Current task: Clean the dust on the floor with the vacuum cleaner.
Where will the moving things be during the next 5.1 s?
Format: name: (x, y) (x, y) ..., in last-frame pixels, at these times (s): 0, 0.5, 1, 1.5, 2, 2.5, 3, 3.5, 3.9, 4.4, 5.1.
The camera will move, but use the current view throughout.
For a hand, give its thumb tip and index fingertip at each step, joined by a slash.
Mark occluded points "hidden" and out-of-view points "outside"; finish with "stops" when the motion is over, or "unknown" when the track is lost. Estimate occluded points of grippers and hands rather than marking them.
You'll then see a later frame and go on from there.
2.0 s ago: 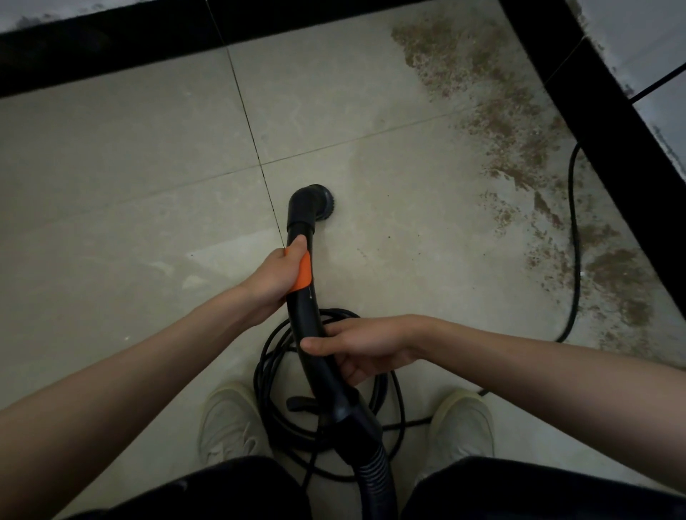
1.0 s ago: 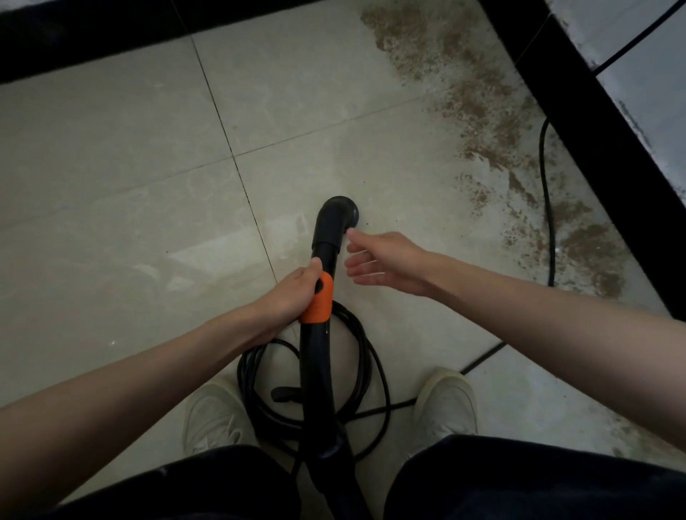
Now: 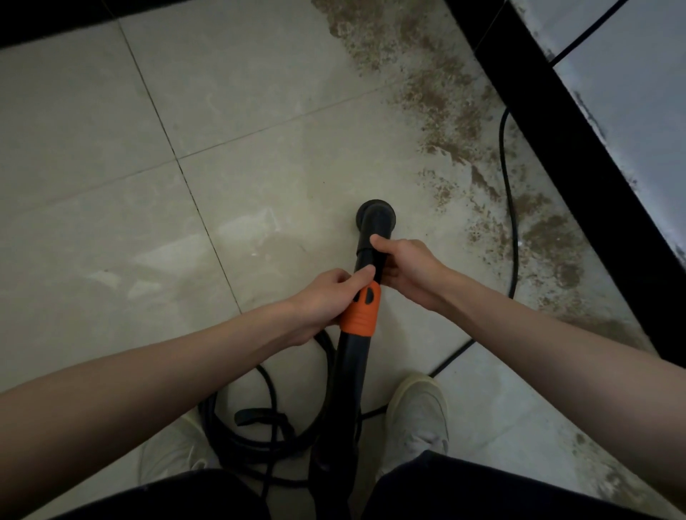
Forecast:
black and orange vacuum handle with brush nozzle and hose: (350, 362) (350, 378) (293, 412) (302, 303) (262, 231) (248, 97) (279, 112) (280, 95) (286, 81) (338, 53) outside
left hand: (373, 264)/(367, 288) (383, 287)/(381, 306) (303, 313)/(305, 331) (315, 236)/(320, 261) (260, 148)/(275, 181) outside/(250, 22) (256, 39)/(274, 81) (252, 28)/(279, 67) (255, 28)/(282, 59) (324, 1)/(328, 35) outside
right hand: (368, 240)/(362, 250) (376, 254)/(367, 265) (289, 276)/(287, 287) (311, 191)/(312, 203) (300, 231)/(297, 248) (248, 219)/(281, 185) (278, 181)/(304, 167) (283, 136)/(303, 138) (299, 109)/(310, 110) (350, 86)/(358, 91) (377, 10)/(384, 30)

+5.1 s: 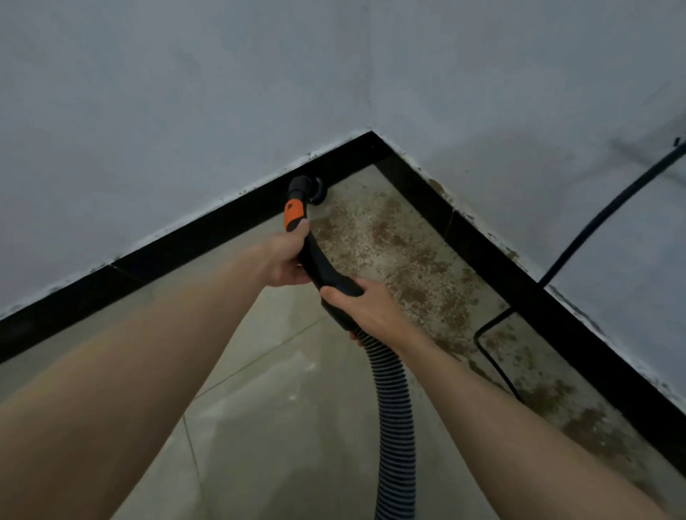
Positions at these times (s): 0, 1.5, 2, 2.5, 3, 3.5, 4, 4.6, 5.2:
black and orange vacuum handle with brush nozzle and hose: (314, 259) (347, 259) (348, 242) (355, 245) (362, 265) (380, 292) (383, 299) (327, 247) (321, 246)
left hand: (310, 225)/(312, 245) (341, 219)/(335, 233) (348, 204)/(343, 219) (358, 203)/(357, 222) (370, 219)/(370, 236) (389, 244)/(388, 265) (392, 252)/(394, 274) (331, 201)/(332, 223) (325, 201)/(326, 219)
right hand: (321, 290)/(333, 298) (347, 286)/(354, 286) (343, 265)/(353, 273) (345, 263)/(355, 275) (350, 285)/(359, 298) (367, 316)/(377, 331) (366, 324)/(376, 340) (313, 266)/(323, 280) (304, 261)/(315, 275)

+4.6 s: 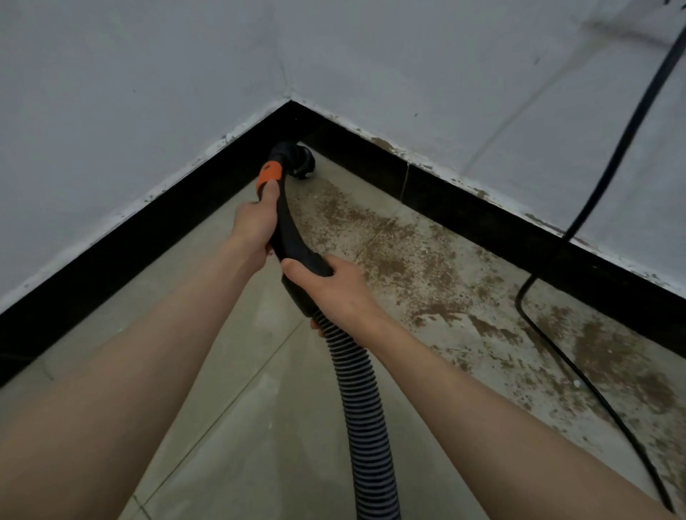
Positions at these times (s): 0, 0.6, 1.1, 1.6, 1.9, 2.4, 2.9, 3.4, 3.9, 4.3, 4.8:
black and orange vacuum handle with brush nozzle and hose: (286, 234) (278, 236) (299, 246) (340, 271) (362, 283) (352, 283) (227, 263) (259, 253) (301, 237) (305, 251) (295, 274)
left hand: (273, 179)/(281, 207) (265, 182)/(270, 206) (290, 189)/(297, 214) (332, 211)/(338, 238) (354, 223)/(362, 250) (345, 220)/(353, 250) (211, 209)/(216, 232) (247, 201)/(259, 226) (290, 186)/(293, 210) (294, 198)/(304, 223) (293, 216)/(301, 240)
right hand: (280, 259)/(296, 274) (266, 255)/(283, 271) (288, 269)/(306, 288) (334, 304)/(350, 323) (360, 318)/(373, 342) (346, 318)/(362, 341) (216, 296)/(247, 314) (248, 280)/(270, 295) (296, 260)/(313, 278) (297, 277)/(313, 296) (285, 308)/(303, 330)

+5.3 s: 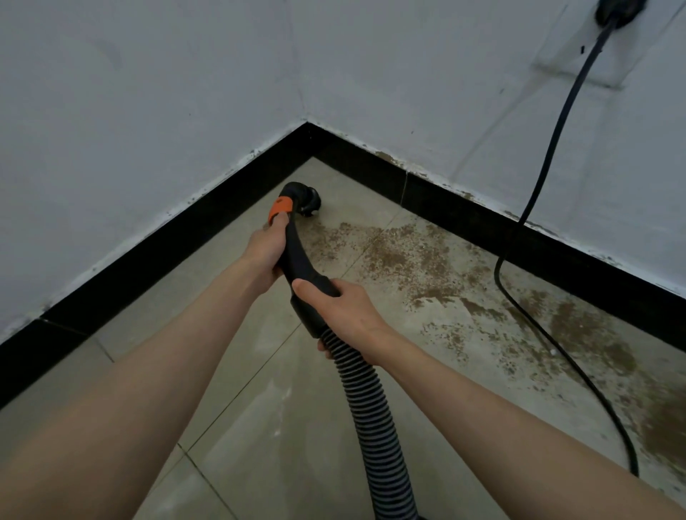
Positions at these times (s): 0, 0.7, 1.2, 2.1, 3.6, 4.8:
black and orange vacuum handle with brush nozzle and hose: (294, 258) (236, 304) (266, 287) (321, 260) (251, 313) (329, 295)
left hand: (286, 210)/(293, 232) (218, 255)/(229, 277) (253, 238)/(259, 262) (309, 214)/(309, 234) (229, 254)/(236, 277) (315, 239)/(320, 265)
right hand: (292, 279)/(307, 297) (240, 331)/(265, 336) (270, 312)/(291, 320) (323, 281)/(338, 294) (261, 346)/(284, 352) (339, 328)/(355, 337)

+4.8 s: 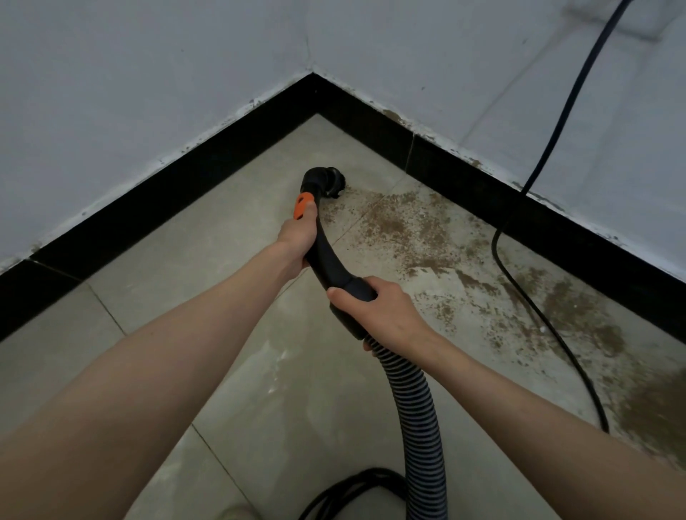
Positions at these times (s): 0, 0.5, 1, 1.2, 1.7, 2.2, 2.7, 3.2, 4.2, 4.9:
black and orange vacuum handle with brush nozzle and hose: (320, 255) (368, 258) (306, 258) (268, 278) (285, 291) (332, 277) (336, 253) (284, 270) (328, 320) (361, 326)
left hand: (311, 197)/(315, 226) (365, 200)/(364, 223) (294, 193)/(297, 221) (251, 214)/(257, 239) (277, 226)/(283, 255) (329, 214)/(331, 242) (335, 192)/(331, 219) (281, 204)/(285, 229) (320, 251)/(326, 279) (338, 258)/(341, 283)
right hand: (326, 287)/(343, 297) (371, 291)/(382, 302) (311, 294)/(329, 306) (273, 315)/(295, 324) (286, 332)/(309, 342) (333, 315)/(351, 330) (340, 284)/(353, 299) (287, 319)/(308, 326) (340, 366)/(350, 396) (380, 372)/(391, 404)

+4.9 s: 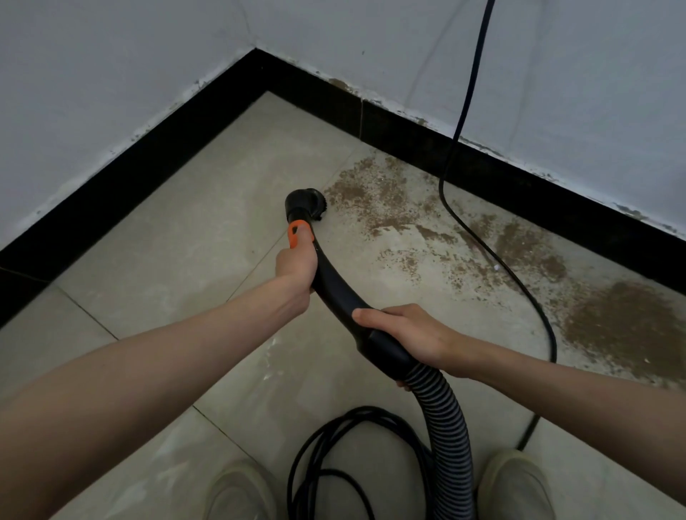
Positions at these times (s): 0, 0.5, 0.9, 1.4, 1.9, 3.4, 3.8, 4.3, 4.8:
black and orange vacuum handle with brush nozzle and hose: (328, 281) (348, 251) (364, 213) (367, 205) (367, 225) (446, 278) (456, 283) (352, 255) (330, 246)
left hand: (301, 224)/(308, 249) (326, 194)/(330, 221) (348, 161)/(351, 185) (359, 156)/(361, 183) (371, 170)/(369, 200) (459, 215)/(443, 240) (473, 221)/(453, 247) (353, 188)/(342, 214) (336, 185)/(325, 210)
right hand: (346, 312)/(361, 341) (364, 277)/(375, 308) (378, 234)/(386, 266) (379, 219)/(387, 250) (369, 248)/(376, 277) (454, 309)/(455, 339) (460, 315)/(460, 347) (358, 289)/(367, 318) (333, 275)/(341, 305)

